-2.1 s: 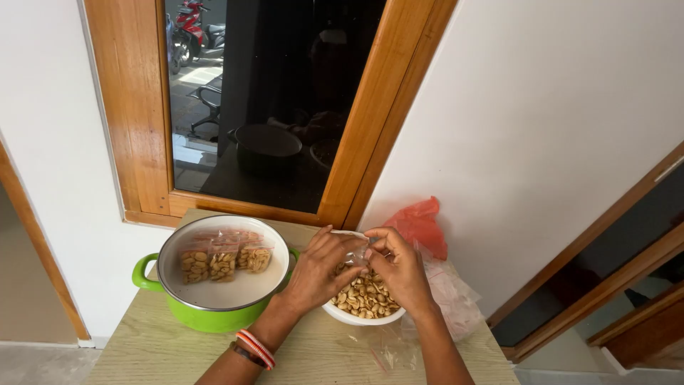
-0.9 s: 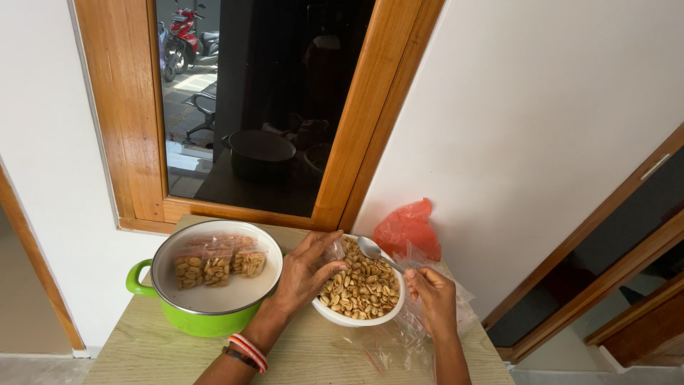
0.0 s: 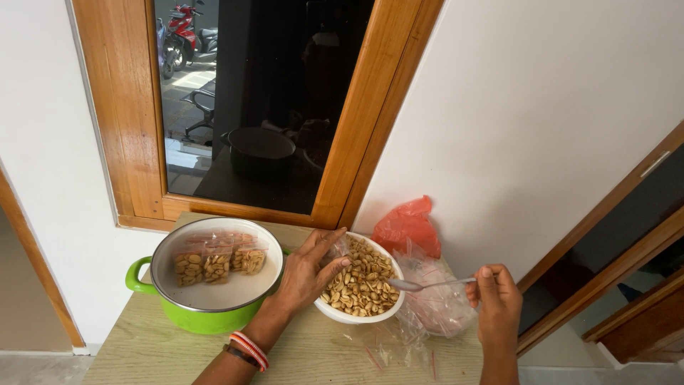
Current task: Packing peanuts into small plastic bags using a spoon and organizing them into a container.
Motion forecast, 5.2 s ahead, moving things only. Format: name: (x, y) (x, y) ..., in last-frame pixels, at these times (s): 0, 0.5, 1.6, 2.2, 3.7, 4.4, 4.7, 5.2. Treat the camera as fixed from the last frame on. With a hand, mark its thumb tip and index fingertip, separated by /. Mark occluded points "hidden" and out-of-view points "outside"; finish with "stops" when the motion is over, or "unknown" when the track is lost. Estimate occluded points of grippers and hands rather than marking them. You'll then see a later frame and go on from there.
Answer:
metal spoon: (431, 284) (414, 281) (416, 266) (405, 275) (408, 278) (410, 271) (422, 273) (405, 283)
right hand: (485, 268)/(476, 280) (448, 268)/(439, 278) (443, 279)/(436, 274) (443, 284)/(433, 284) (450, 269)/(438, 277) (452, 277)/(439, 276) (452, 289)/(443, 284) (432, 294)/(423, 294)

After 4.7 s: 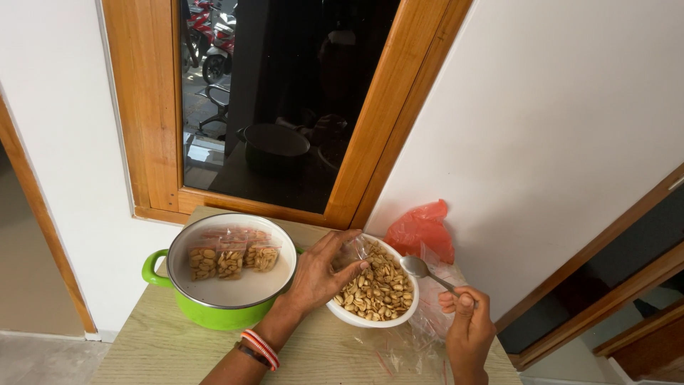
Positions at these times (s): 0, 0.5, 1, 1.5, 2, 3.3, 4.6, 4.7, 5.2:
metal spoon: (436, 279) (418, 288) (422, 288) (418, 284) (420, 281) (411, 247) (407, 231) (405, 230) (411, 227)
right hand: (468, 298)/(457, 291) (446, 301)/(436, 300) (458, 302)/(444, 304) (457, 293)/(443, 296) (464, 284)/(449, 289) (462, 226)/(444, 232) (448, 197)/(432, 207) (445, 197)/(428, 207) (452, 191)/(432, 202)

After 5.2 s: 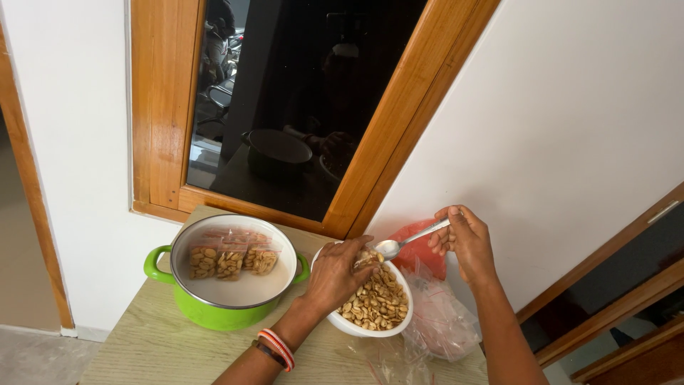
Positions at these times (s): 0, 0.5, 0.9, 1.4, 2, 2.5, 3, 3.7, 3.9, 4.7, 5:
metal spoon: (414, 237) (414, 235) (433, 267) (446, 298) (439, 296) (430, 292) (423, 292) (437, 264) (427, 253) (431, 266) (421, 285)
small clear zip bag: (362, 261) (358, 259) (347, 249) (344, 245) (344, 245) (346, 245) (346, 248) (357, 258) stops
left hand: (373, 270)/(372, 238) (371, 268)/(368, 235) (365, 256)/(355, 225) (363, 250)/(351, 221) (362, 250)/(351, 224) (363, 251)/(352, 225) (365, 254)/(354, 226) (372, 267)/(364, 235) (373, 273)/(369, 239) (373, 266)/(365, 236) (372, 265)/(364, 236)
right hand: (455, 206)/(435, 216) (465, 211)/(444, 218) (483, 250)/(465, 258) (479, 263)/(469, 282) (477, 268)/(465, 283) (472, 274)/(460, 285) (464, 281)/(451, 288) (492, 253)/(475, 261) (484, 237)/(467, 242) (477, 267)/(461, 270) (466, 285)/(448, 290)

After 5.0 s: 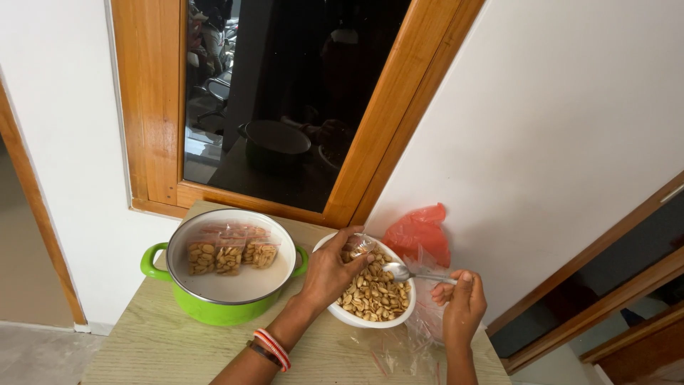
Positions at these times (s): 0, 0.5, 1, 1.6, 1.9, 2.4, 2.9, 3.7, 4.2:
metal spoon: (421, 276) (426, 280) (414, 252) (413, 264) (408, 289) (405, 292) (413, 299) (436, 316) (436, 316)
small clear zip bag: (357, 250) (358, 251) (358, 250) (346, 241) (340, 233) (337, 242) (347, 250) (369, 250) (368, 254)
left hand: (371, 257)/(361, 228) (372, 259)/(363, 229) (372, 261)/(364, 229) (360, 244)/(354, 222) (345, 227)/(347, 216) (327, 216)/(347, 215) (335, 221)/(360, 226) (375, 259)/(375, 241) (374, 259)/(373, 243)
right hand: (468, 274)/(450, 279) (483, 280)/(464, 286) (470, 268)/(454, 265) (450, 292)/(437, 285) (412, 316)/(407, 303) (422, 318)/(411, 303) (361, 257)/(360, 233) (382, 253)/(384, 249) (381, 258)/(382, 252)

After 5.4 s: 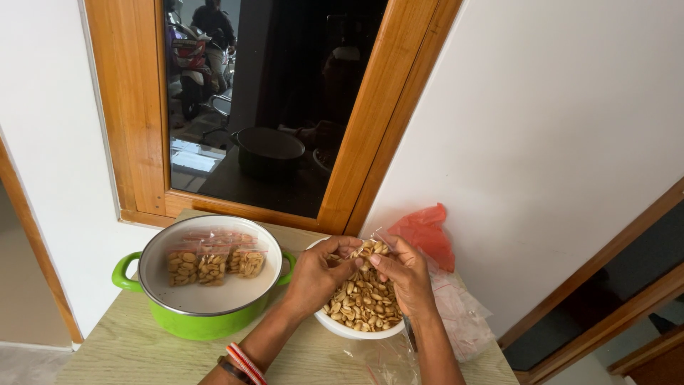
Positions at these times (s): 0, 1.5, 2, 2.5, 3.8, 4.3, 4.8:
small clear zip bag: (366, 255) (362, 268) (361, 263) (366, 255) (363, 261) (364, 262) (364, 269)
right hand: (372, 259)/(374, 238) (372, 259)/(371, 259) (376, 255)/(376, 254) (367, 265)/(363, 246) (374, 257)/(374, 253) (372, 258)/(372, 248) (371, 260)/(373, 263)

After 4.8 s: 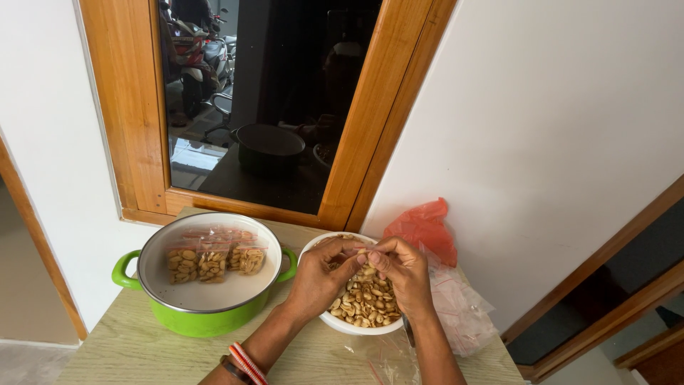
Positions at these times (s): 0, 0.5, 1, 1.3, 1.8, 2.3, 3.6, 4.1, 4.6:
small clear zip bag: (363, 263) (363, 264) (359, 262) (339, 256) (246, 256) (246, 259) hidden (244, 268) (244, 268)
left hand: (366, 257)/(371, 247) (361, 254)/(367, 251) (352, 247)/(357, 242) (345, 238)/(347, 233) (248, 231)/(248, 237) (230, 248)/(234, 256) (269, 246)/(278, 234) (310, 244)/(322, 235) (316, 255)/(328, 247)
right hand: (371, 254)/(373, 258) (368, 256)/(373, 263) (407, 229)/(394, 232) (413, 230)/(404, 237) (409, 232)/(400, 239) (407, 232)/(399, 241) (450, 229)/(440, 230) (462, 248)/(457, 250) (409, 264)/(415, 254)

